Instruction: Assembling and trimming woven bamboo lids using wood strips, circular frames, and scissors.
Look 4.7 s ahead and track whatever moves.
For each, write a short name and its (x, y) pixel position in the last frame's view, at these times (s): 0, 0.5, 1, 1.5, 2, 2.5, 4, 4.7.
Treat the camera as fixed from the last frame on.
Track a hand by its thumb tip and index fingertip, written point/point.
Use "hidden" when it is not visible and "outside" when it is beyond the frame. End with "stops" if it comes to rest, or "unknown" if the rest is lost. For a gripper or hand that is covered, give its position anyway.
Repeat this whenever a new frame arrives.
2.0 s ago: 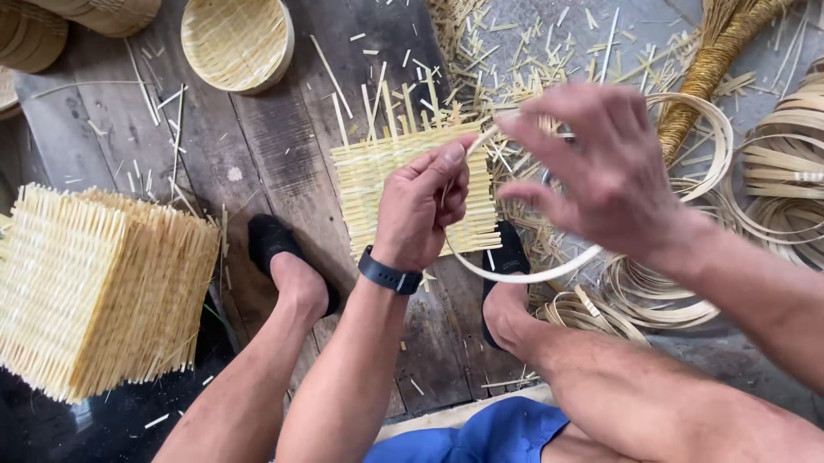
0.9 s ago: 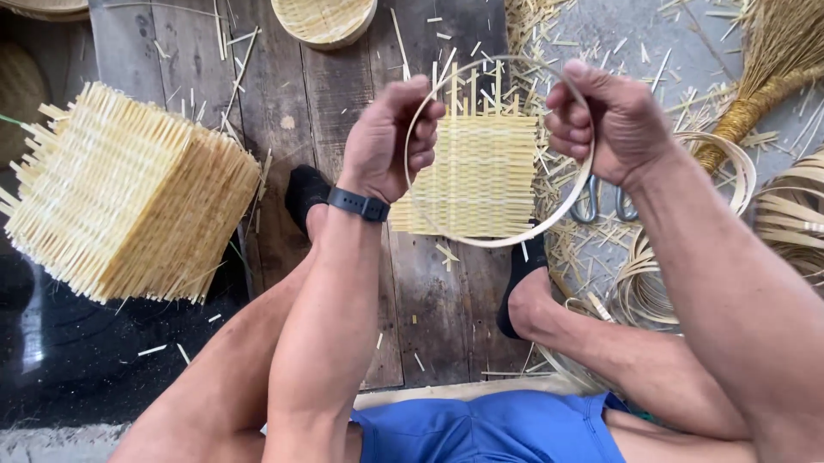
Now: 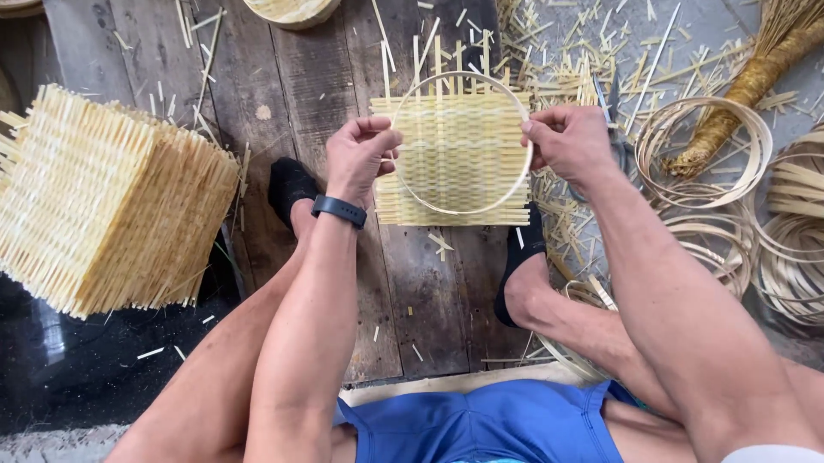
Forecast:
thin bamboo hoop: (461, 143) (448, 165) (449, 167) (451, 164) (454, 161) (466, 162) (449, 155) (452, 141)
woven bamboo mat: (451, 157) (451, 157) (451, 157) (451, 157) (451, 157) (465, 146) (481, 149) (478, 121)
metal scissors: (609, 129) (609, 129) (609, 129) (609, 129) (609, 129) (609, 129) (609, 129) (602, 198)
left hand: (400, 128)/(393, 123) (391, 165)/(384, 158) (394, 170)/(384, 158) (397, 173)/(388, 162) (408, 128)/(397, 121) (452, 103)/(452, 101) (438, 226)/(464, 213) (476, 155)/(455, 98)
right hand: (526, 128)/(524, 128) (500, 154)/(503, 143) (502, 150)/(506, 145) (504, 147)/(510, 140) (474, 163)/(480, 179) (454, 218)/(453, 239) (574, 184)/(608, 159) (576, 212)/(595, 215)

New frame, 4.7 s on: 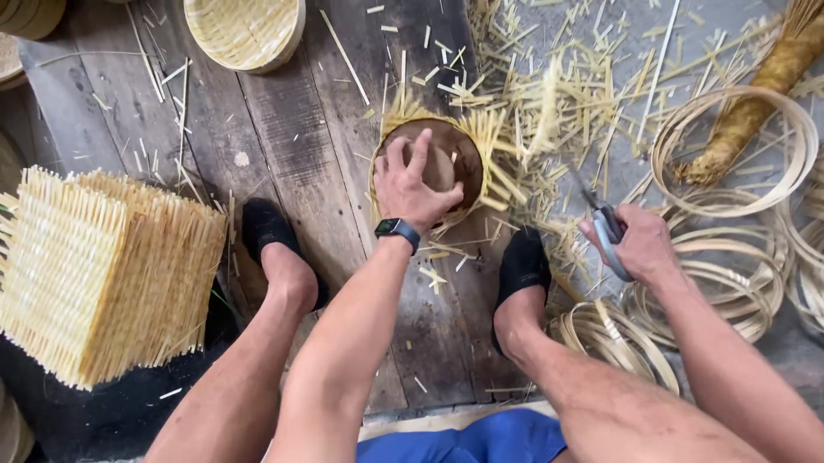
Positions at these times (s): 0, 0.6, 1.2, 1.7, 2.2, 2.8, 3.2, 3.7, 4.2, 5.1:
thin bamboo hoop: (429, 171) (438, 178) (437, 182) (442, 185) (441, 182) (442, 188) (440, 190) (437, 187) (430, 186) (436, 178)
woven bamboo mat: (435, 167) (438, 173) (437, 179) (442, 183) (440, 180) hidden hidden hidden hidden hidden
round wooden mold: (429, 170) (438, 177) (437, 182) (442, 185) (441, 181) (442, 187) (440, 188) (437, 186) (431, 184) (436, 178)
metal scissors: (603, 221) (538, 176) (520, 159) (514, 160) (512, 152) (534, 159) (528, 163) (522, 155) stops
left hand: (458, 182)/(426, 126) (473, 191)/(419, 139) (470, 204)/(425, 140) (466, 217)/(444, 147) (471, 201)/(420, 140) (459, 224)/(445, 146) (446, 227)/(439, 142) (473, 211)/(418, 141) (466, 209)/(417, 144) (470, 207)/(425, 140)
right hand: (582, 229)/(608, 227) (549, 194)/(574, 188) (547, 173)/(561, 157) (520, 172)/(559, 146) (523, 170)/(556, 146) (557, 168)/(579, 165) (555, 168)/(578, 169) (554, 162)/(569, 162) (544, 167)/(574, 164) (554, 163)/(574, 166)

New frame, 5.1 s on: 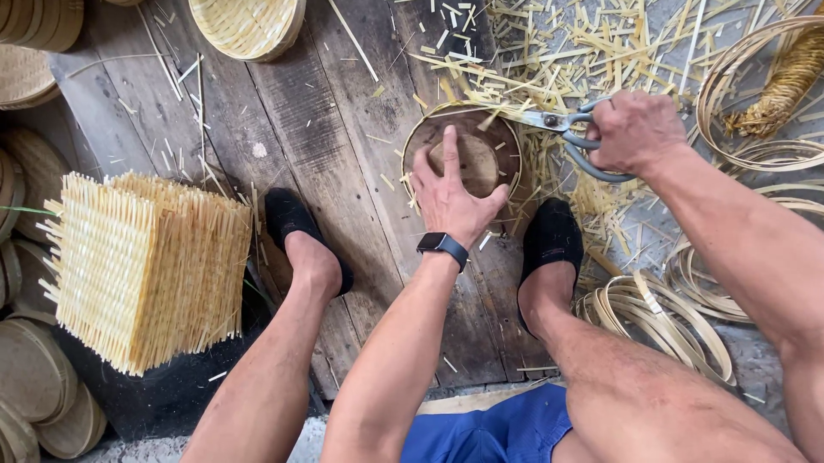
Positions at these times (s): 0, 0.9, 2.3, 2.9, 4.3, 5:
thin bamboo hoop: (462, 162) (464, 167) (496, 173) (500, 182) (498, 192) (435, 167)
round wooden mold: (462, 162) (464, 167) (494, 178) (499, 183) (512, 202) (608, 159)
metal scissors: (559, 125) (571, 118) (624, 86) stops
left hand: (501, 189)/(447, 124) (484, 212)/(484, 140) (496, 114)/(486, 113) (439, 179)/(440, 177) (467, 186)/(473, 166) (415, 227)/(418, 196)
right hand: (593, 131)/(617, 132) (583, 142)/(617, 140) (543, 153)/(547, 154) (547, 187)/(546, 195) (496, 231)/(535, 168) (644, 183)/(620, 151)

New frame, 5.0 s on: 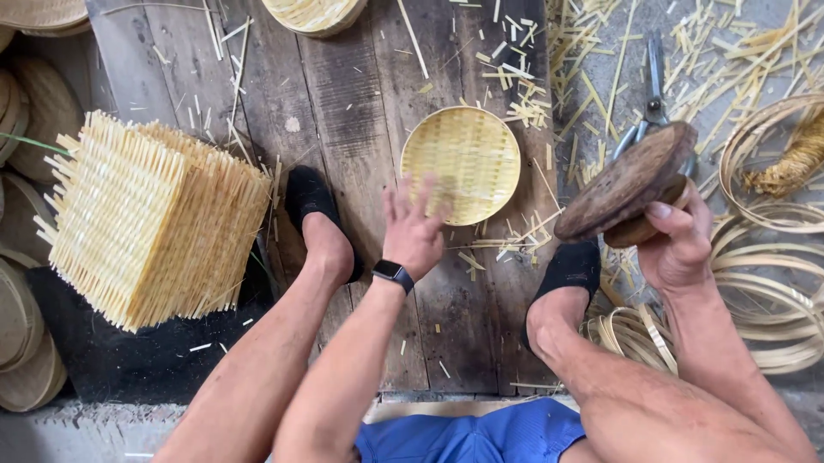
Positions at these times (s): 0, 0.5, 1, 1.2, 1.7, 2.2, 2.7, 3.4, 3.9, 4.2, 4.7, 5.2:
thin bamboo hoop: (460, 166) outside outside outside stops
woven bamboo mat: (460, 166) outside outside outside stops
round wooden mold: (628, 184) (647, 214) (647, 219) (611, 214) (464, 194) (468, 183) (465, 179) hidden hidden hidden hidden hidden
woven bamboo mat: (116, 216) (116, 216) (116, 216) (116, 216) (116, 216) (101, 231) (130, 192) (467, 194) (469, 183) (471, 179) (466, 193) (466, 193)
thin bamboo hoop: hidden hidden hidden hidden hidden hidden hidden hidden hidden hidden (810, 172) (613, 206)
left hand: (426, 222)/(435, 192) (322, 49)/(335, 34) (330, 58)/(339, 45) (361, 62)/(347, 29) (394, 185)/(372, 160) (129, 246)/(116, 234) (164, 215)/(144, 198) (460, 268)/(469, 237) (415, 193)/(408, 187) (420, 190)/(398, 174) (384, 175)/(340, 153) (519, 173)/(546, 151)
right hand: (660, 209)/(639, 179) (677, 232)/(671, 208) (679, 239)/(676, 212) (638, 231)/(629, 185) (503, 200)/(498, 192) (510, 208)/(504, 221) (516, 208)/(509, 219) (523, 195)/(527, 179) (526, 185)/(537, 174) (662, 167)/(684, 154) (765, 209)/(762, 204) (561, 277)/(581, 218)

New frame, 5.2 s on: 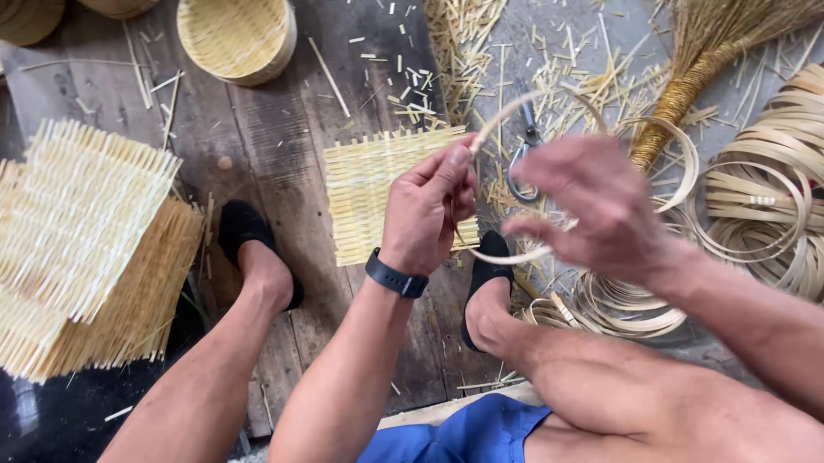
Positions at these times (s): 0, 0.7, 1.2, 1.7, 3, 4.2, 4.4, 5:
woven bamboo mat: (393, 195) (393, 195) (393, 195) (393, 195) (393, 195) (423, 193) (421, 195) (421, 187)
thin bamboo hoop: (530, 175) (547, 271) (449, 183) (413, 151) (417, 192) (432, 200) stops
left hand: (456, 155)/(474, 138) (409, 148)/(432, 222) (342, 123)/(356, 147) (320, 121)/(337, 146) (365, 202)/(356, 198) (413, 139)/(413, 137) (411, 143)/(410, 136) (411, 145)/(412, 142)
right hand: (503, 230)/(512, 175) (465, 205)/(462, 200) (538, 82)/(498, 121) (483, 115)/(469, 130) (468, 175)/(470, 166) (431, 243)/(427, 251) (427, 246)/(426, 245) (430, 246)/(430, 262)

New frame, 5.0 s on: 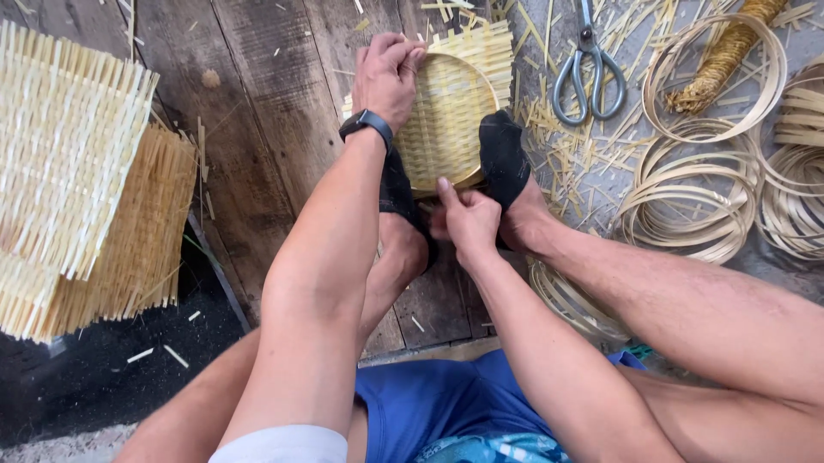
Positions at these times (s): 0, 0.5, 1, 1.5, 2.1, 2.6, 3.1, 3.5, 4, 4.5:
round wooden mold: hidden hidden hidden hidden (438, 98) (455, 96) (427, 103) (425, 113) stops
metal scissors: (587, 51) (587, 51) (587, 51) (587, 51) (587, 51) (580, 54) (541, 109) (508, 101) (507, 100) (521, 104)
woven bamboo mat: (438, 112) (440, 111) (426, 100) (430, 109) (467, 94) (493, 62) (437, 75) (440, 85) (445, 94) (441, 87)
thin bamboo hoop: (440, 123) (443, 126) (432, 123) (428, 125) (437, 105) (455, 96) (427, 104) (425, 113) stops
left hand: (420, 55)/(421, 52) (421, 55)/(419, 56) (410, 53)/(411, 55) (405, 54)/(402, 69) (433, 160)/(457, 144) (472, 141)/(472, 48) (473, 143)/(417, 65) (456, 153)/(428, 71) (450, 152)/(443, 76) (464, 147)/(437, 58)
right hand: (441, 183)/(440, 202) (434, 191)/(439, 202) (421, 47)/(424, 27) (434, 40)/(445, 60) (610, 92)/(612, 90) (573, 108)/(584, 96) (535, 133)/(566, 104) (526, 114)/(546, 104) (529, 112)/(538, 103) (543, 112)/(554, 109)

